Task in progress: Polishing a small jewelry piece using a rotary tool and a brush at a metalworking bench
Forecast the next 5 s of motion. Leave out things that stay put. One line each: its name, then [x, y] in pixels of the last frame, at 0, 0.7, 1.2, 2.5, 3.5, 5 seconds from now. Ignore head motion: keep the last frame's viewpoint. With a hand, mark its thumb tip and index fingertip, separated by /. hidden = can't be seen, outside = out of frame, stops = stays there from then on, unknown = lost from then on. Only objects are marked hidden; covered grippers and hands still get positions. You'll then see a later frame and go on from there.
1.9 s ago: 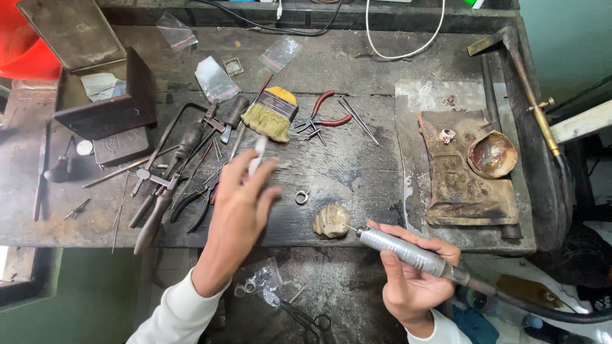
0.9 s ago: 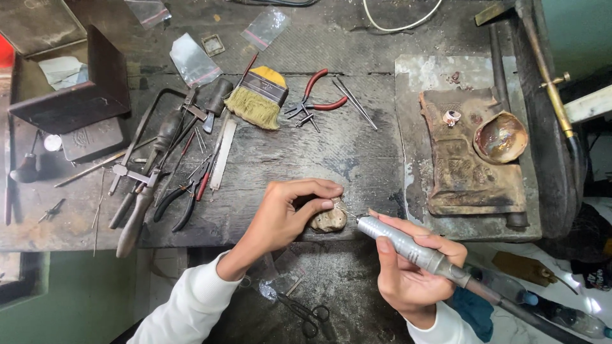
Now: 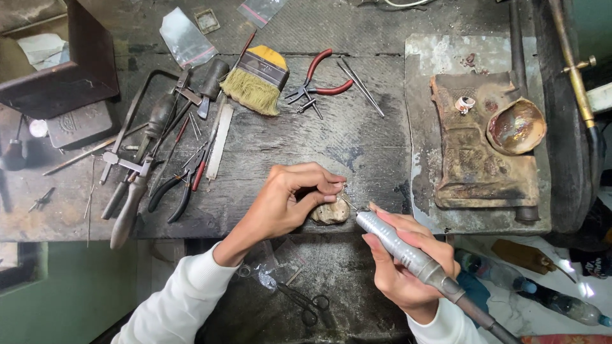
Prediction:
silver ring: [340, 194] [340, 193] [341, 193] [324, 175] [332, 187] [337, 191]
silver rotary tool handpiece: [402, 250] [403, 247] [412, 248] [417, 242] [422, 234] [403, 248]
left hand: [337, 194]/[332, 200] [337, 194]/[331, 200] [337, 196]/[334, 200] [320, 181]/[326, 170] [332, 194]/[340, 178] [336, 198]/[330, 196]
right hand: [369, 236]/[406, 235] [364, 229]/[392, 226] [379, 230]/[410, 233] [391, 232]/[436, 239] [403, 229]/[445, 229] [367, 232]/[405, 234]

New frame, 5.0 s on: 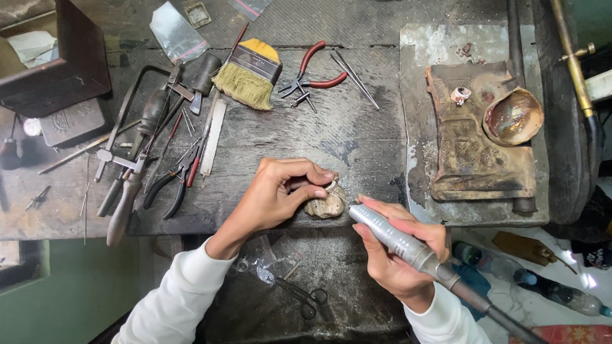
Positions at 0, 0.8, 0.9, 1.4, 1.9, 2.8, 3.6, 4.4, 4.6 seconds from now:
silver ring: [331, 184] [326, 183] [325, 183] [323, 180] [313, 166] [315, 167] [330, 186] stops
silver rotary tool handpiece: [396, 240] [412, 240] [409, 240] [405, 238] [407, 236] [410, 232] [403, 234] [406, 223] [406, 224]
left hand: [330, 191]/[323, 190] [325, 190]/[335, 177] [324, 190]/[330, 174] [320, 189]/[327, 172] [307, 174]/[314, 159] [311, 177]/[314, 158] [326, 191]/[329, 186] [329, 188]/[324, 194] [328, 189]/[324, 195]
right hand: [360, 225]/[398, 226] [384, 228]/[419, 229] [382, 230]/[417, 228] [382, 229]/[417, 227] [383, 227]/[418, 228] [387, 222]/[427, 227] [379, 225]/[422, 231] [369, 210]/[404, 208] [367, 212]/[402, 208]

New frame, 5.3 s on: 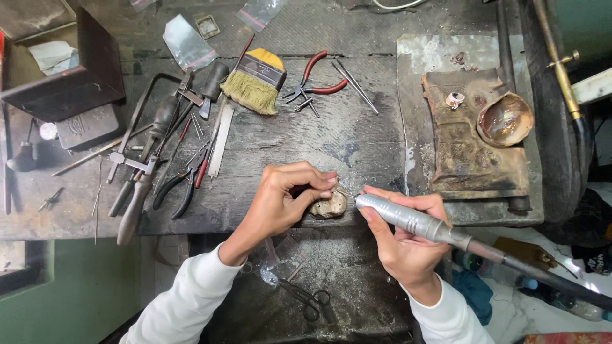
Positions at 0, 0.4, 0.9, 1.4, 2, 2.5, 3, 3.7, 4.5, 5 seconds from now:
silver ring: [334, 188] [333, 188] [328, 185] [305, 232] hidden hidden hidden hidden hidden hidden
silver rotary tool handpiece: [404, 217] [403, 216] [488, 172] [478, 155] stops
wide yellow brush: [254, 81] [254, 81] [254, 81] [254, 81] [254, 81] [327, 107] [371, 180] [335, 249] [370, 166] [374, 210]
left hand: [331, 192]/[326, 195] [332, 192]/[329, 193] [325, 194]/[321, 174] [309, 247]/[294, 214] [304, 276]/[308, 270] [308, 294]/[311, 290] [298, 275]/[319, 273] [305, 276]/[313, 269] [302, 274]/[312, 267] [305, 279]/[312, 269]
right hand: [364, 210]/[394, 204] [365, 212]/[397, 206] [489, 164]/[481, 166] [525, 183]/[509, 173] [252, 97]/[213, 42] [333, 119]/[326, 106] [411, 196]/[365, 198] [363, 278]/[331, 263] [407, 186]/[373, 167] [391, 230]/[363, 224]

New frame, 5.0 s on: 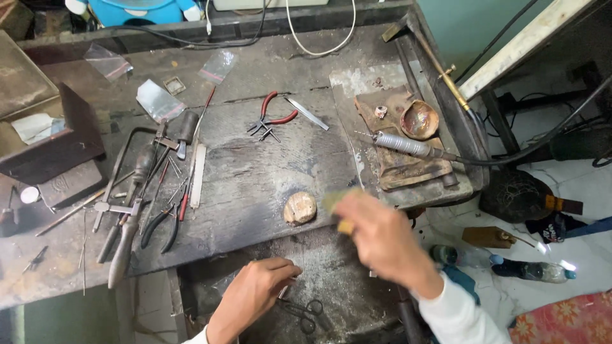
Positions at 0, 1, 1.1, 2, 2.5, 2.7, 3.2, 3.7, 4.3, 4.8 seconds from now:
silver ring: hidden hidden [261, 272] [243, 271] [247, 271] [244, 270] [246, 273] stops
wide yellow brush: [340, 208] [290, 273] [321, 237] [264, 179] [271, 197] [274, 204] [281, 222] [262, 228] [227, 185] [246, 211]
left hand: [294, 283]/[298, 273] [269, 275]/[273, 269] [261, 276]/[260, 275] [248, 275]/[245, 265] [254, 278]/[252, 267] [250, 276]/[248, 267] [253, 278]/[251, 269] [254, 280]/[253, 269] stops
right hand: [353, 215]/[330, 214] [299, 286]/[292, 266] [329, 251]/[328, 235] [276, 182]/[254, 177] [302, 168]/[292, 142] [264, 199]/[251, 174] [292, 242]/[246, 223] [293, 235]/[261, 231] [259, 197]/[212, 191] [269, 222]/[226, 216]

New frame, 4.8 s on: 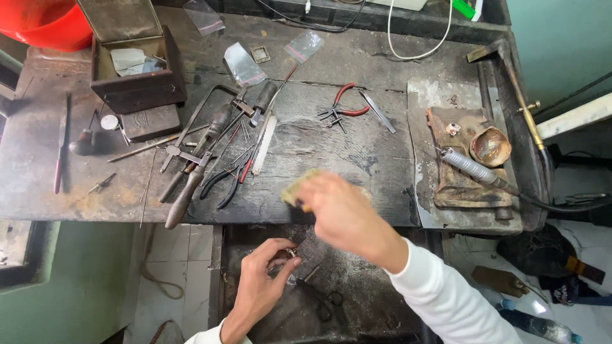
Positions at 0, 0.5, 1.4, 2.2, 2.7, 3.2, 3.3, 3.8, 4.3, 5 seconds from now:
silver ring: [291, 253] [295, 253] [300, 256] [301, 260] [296, 258] [295, 257] [297, 258] [295, 248] [318, 247] [320, 238]
wide yellow brush: [300, 191] [346, 188] [407, 189] [400, 167] [327, 167] [307, 161] [302, 159] [320, 243] [368, 247] [351, 231]
left hand: [298, 258]/[296, 251] [301, 259]/[300, 249] [306, 262]/[304, 252] [307, 265]/[306, 256] [302, 264]/[302, 257] [302, 264]/[301, 255] [302, 264]/[300, 254] [297, 256]/[293, 240] [327, 257]/[317, 238] [324, 245]/[317, 227]
right hand: [327, 207]/[288, 191] [375, 194]/[347, 182] [419, 210]/[401, 192] [401, 182]/[403, 148] [318, 190]/[315, 155] [340, 188]/[311, 154] [335, 183]/[301, 157] [347, 262]/[317, 246] [395, 265]/[393, 254] [379, 244]/[372, 228]

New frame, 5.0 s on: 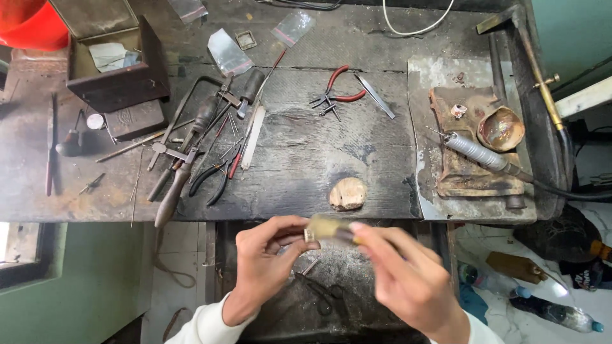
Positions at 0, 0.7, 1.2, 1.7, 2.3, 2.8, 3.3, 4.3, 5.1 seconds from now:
silver ring: [310, 235] [304, 231] [295, 225] [296, 221] [308, 191] [310, 197] stops
wide yellow brush: [335, 231] [339, 233] [341, 188] [312, 101] [307, 86] stops
left hand: [315, 243]/[307, 224] [305, 240]/[305, 222] [302, 234]/[296, 218] [290, 226]/[296, 215] [307, 199]/[311, 192] [350, 302]/[368, 280] [295, 246]/[350, 241] [388, 311]/[389, 326] [367, 311]/[360, 315]
right hand: [370, 242]/[360, 227] [375, 244]/[352, 235] [373, 196]/[371, 178] [335, 120]/[351, 82] [358, 231]/[365, 241] [378, 259]/[335, 275] [306, 266]/[307, 246] [343, 293]/[365, 292] [341, 279]/[321, 265]

